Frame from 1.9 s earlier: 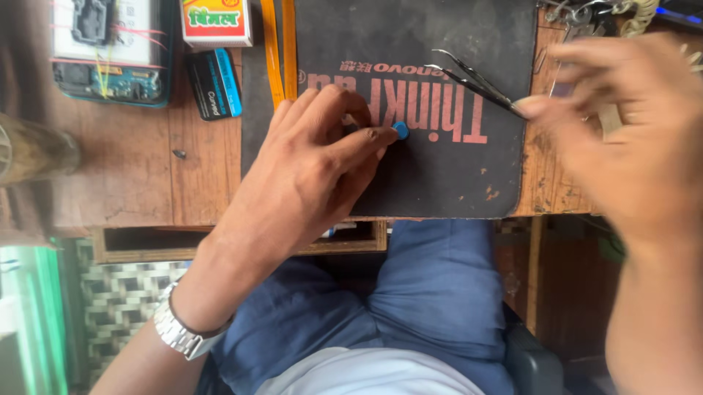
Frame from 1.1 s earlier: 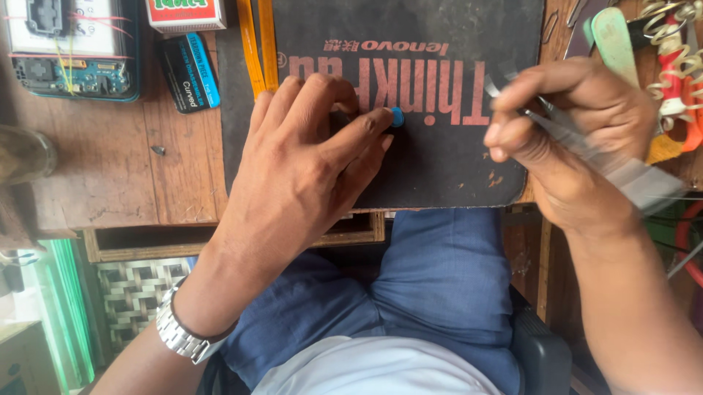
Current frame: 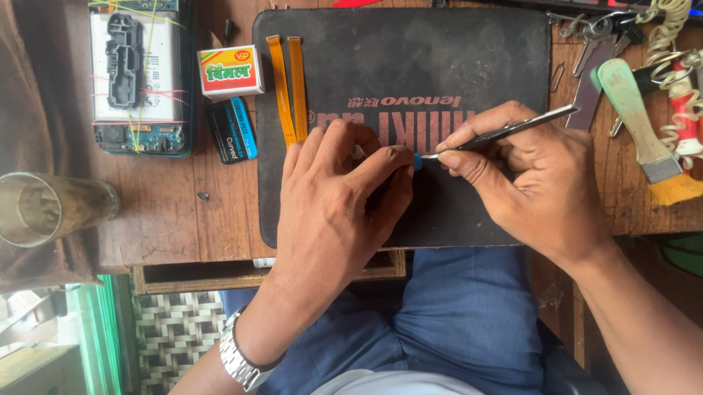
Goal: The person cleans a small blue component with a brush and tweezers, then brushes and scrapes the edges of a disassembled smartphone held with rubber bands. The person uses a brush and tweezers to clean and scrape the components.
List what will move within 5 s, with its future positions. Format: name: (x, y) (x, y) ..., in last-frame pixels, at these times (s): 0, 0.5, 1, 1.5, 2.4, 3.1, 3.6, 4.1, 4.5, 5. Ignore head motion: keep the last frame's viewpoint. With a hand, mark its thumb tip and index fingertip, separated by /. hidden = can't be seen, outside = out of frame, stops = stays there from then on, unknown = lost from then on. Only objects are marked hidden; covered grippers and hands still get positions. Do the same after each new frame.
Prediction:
black curved tweezers: (503, 133) (503, 133) (507, 129) (499, 132) (501, 128) (500, 138) (500, 137) (499, 139) (506, 136) (507, 150)
left hand: (405, 177)/(406, 153) (407, 181)/(407, 153) (405, 181)/(408, 153) (405, 182)/(408, 154) (405, 181)/(408, 155) (404, 181)/(407, 155) (406, 181)/(406, 153) (406, 182)/(407, 154) (402, 187)/(408, 156) (405, 214)/(407, 160)

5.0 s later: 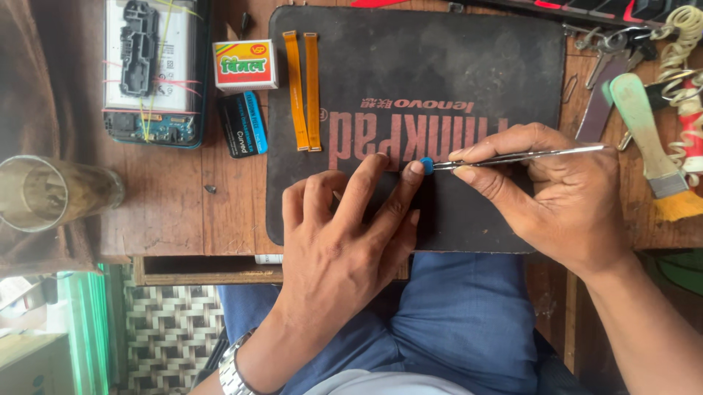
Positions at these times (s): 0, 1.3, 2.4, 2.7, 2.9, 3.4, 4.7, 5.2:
black curved tweezers: (518, 157) (522, 137) (525, 143) (610, 137) (637, 185) (678, 284) (584, 110) (584, 110)
green-handled brush with yellow bristles: (648, 144) (648, 144) (648, 144) (648, 144) (648, 144) (648, 144) (678, 83) (475, 167)
left hand: (412, 216)/(418, 162) (412, 218)/(417, 164) (411, 216)/(417, 164) (411, 215)/(415, 158) (416, 206)/(424, 151) (571, 215)/(538, 213) (405, 208)/(415, 160) (396, 214)/(405, 164)
right hand: (467, 169)/(470, 157) (466, 153)/(474, 140) (470, 156)/(479, 143) (539, 136)/(558, 125) (571, 170)/(597, 158) (592, 235)/(634, 234) (642, 125)/(661, 113) (461, 155)/(483, 141)

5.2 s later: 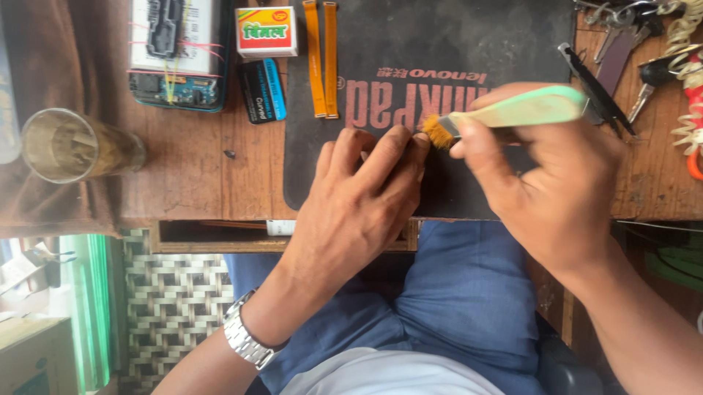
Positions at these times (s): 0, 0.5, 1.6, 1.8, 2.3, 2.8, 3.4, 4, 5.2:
black curved tweezers: (599, 90) (599, 90) (599, 90) (599, 90) (583, 97) (584, 119) (566, 114) (519, 99) (508, 99)
green-handled brush with yellow bristles: (505, 113) (538, 91) outside outside (647, 78) stops
small round blue component with flex cable: (439, 135) (440, 136) (439, 140) (437, 136) (418, 129) stops
left hand: (411, 191)/(421, 140) (412, 191)/(421, 137) (417, 159)/(421, 140) (418, 157)/(418, 144) (418, 148)/(406, 136) (386, 107)/(373, 102) (412, 112)/(385, 101) stops
right hand: (481, 124)/(502, 110) (474, 108)/(480, 99) outside (700, 96)/outside (584, 126)/(602, 97) (554, 147)/(583, 116) (494, 133)/(512, 110) (461, 114)/(491, 91) (450, 117)/(475, 95)

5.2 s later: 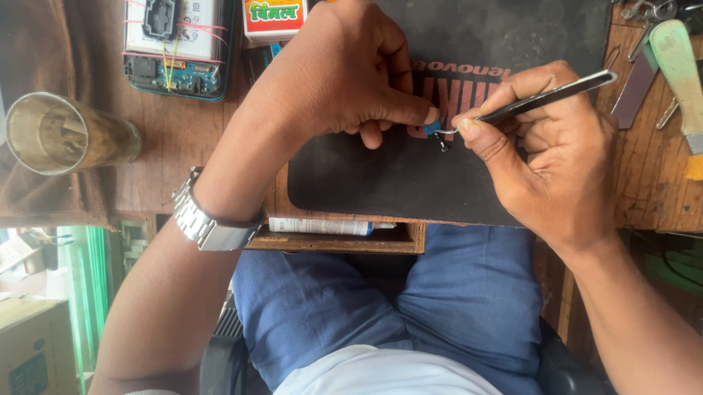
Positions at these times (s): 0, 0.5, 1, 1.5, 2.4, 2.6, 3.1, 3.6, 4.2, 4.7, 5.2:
black curved tweezers: (529, 103) (529, 101) (529, 100) (529, 96) (522, 100) (519, 97) (531, 94) (528, 100) (527, 95) (529, 105) (590, 108)
right hand: (466, 119)/(493, 96) (465, 119)/(492, 95) (466, 120)/(491, 98) (465, 116)/(491, 94) (463, 120)/(489, 101) (465, 116)/(493, 95) (472, 107)/(502, 90) (470, 112)/(498, 92) (469, 110)/(497, 90) (468, 116)/(495, 102) (524, 107)/(565, 84)

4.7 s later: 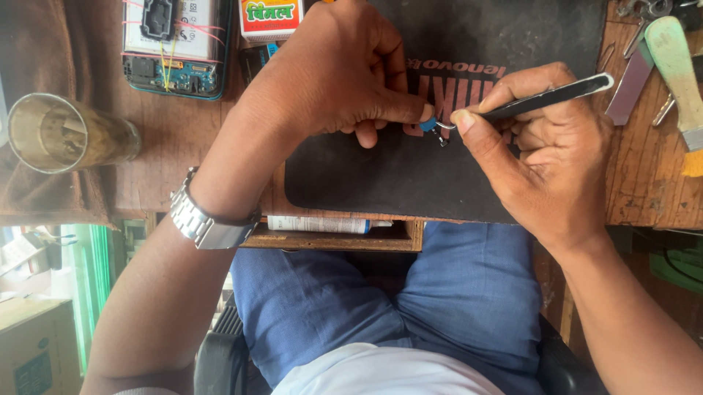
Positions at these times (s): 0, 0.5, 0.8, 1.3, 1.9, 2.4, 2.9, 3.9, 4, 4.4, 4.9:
black curved tweezers: (527, 104) (585, 107) (583, 124) (599, 94) (637, 57) (549, 86) (537, 88) (538, 88) (537, 89) (521, 104) (516, 110)
left hand: (421, 113)/(393, 102) (424, 112)/(393, 102) (425, 109)/(395, 98) (431, 92)/(416, 84) (461, 16)/(465, 13) (435, 99)/(428, 88) (438, 106)/(427, 92) stops
right hand: (466, 115)/(492, 102) (521, 106)/(562, 83) (519, 123)/(562, 101) (548, 86)/(596, 73) (567, 60)/(615, 34) (491, 105)/(502, 96) (483, 108)/(490, 97) (481, 105)/(490, 96) (481, 107)/(491, 100) (465, 113)/(476, 106) (465, 115)/(478, 109)

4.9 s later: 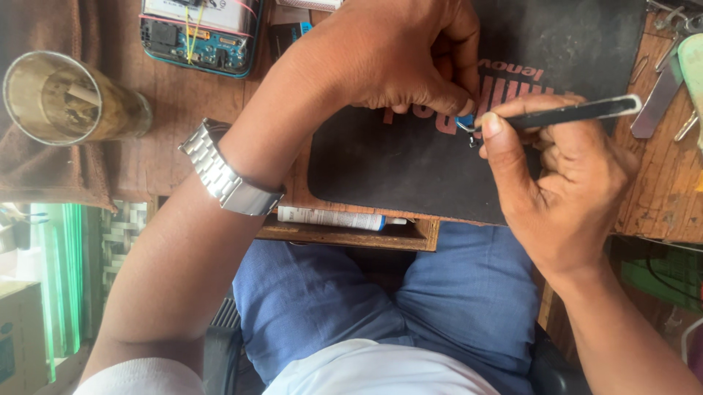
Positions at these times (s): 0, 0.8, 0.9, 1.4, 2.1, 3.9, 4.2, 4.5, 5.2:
black curved tweezers: (551, 115) (581, 136) (564, 147) (554, 148) (555, 147) (684, 168) stops
green-handled brush with yellow bristles: (695, 77) (695, 77) (695, 77) hidden hidden hidden (587, 134) (599, 83) (511, 135)
right hand: (496, 116)/(509, 111) (505, 131)/(556, 121) (501, 137)/(549, 128) (495, 136)/(538, 128) (492, 137)/(536, 128) (675, 107)/(681, 102) (508, 122)/(522, 123) (566, 69)/(553, 76) (493, 115)/(491, 121)

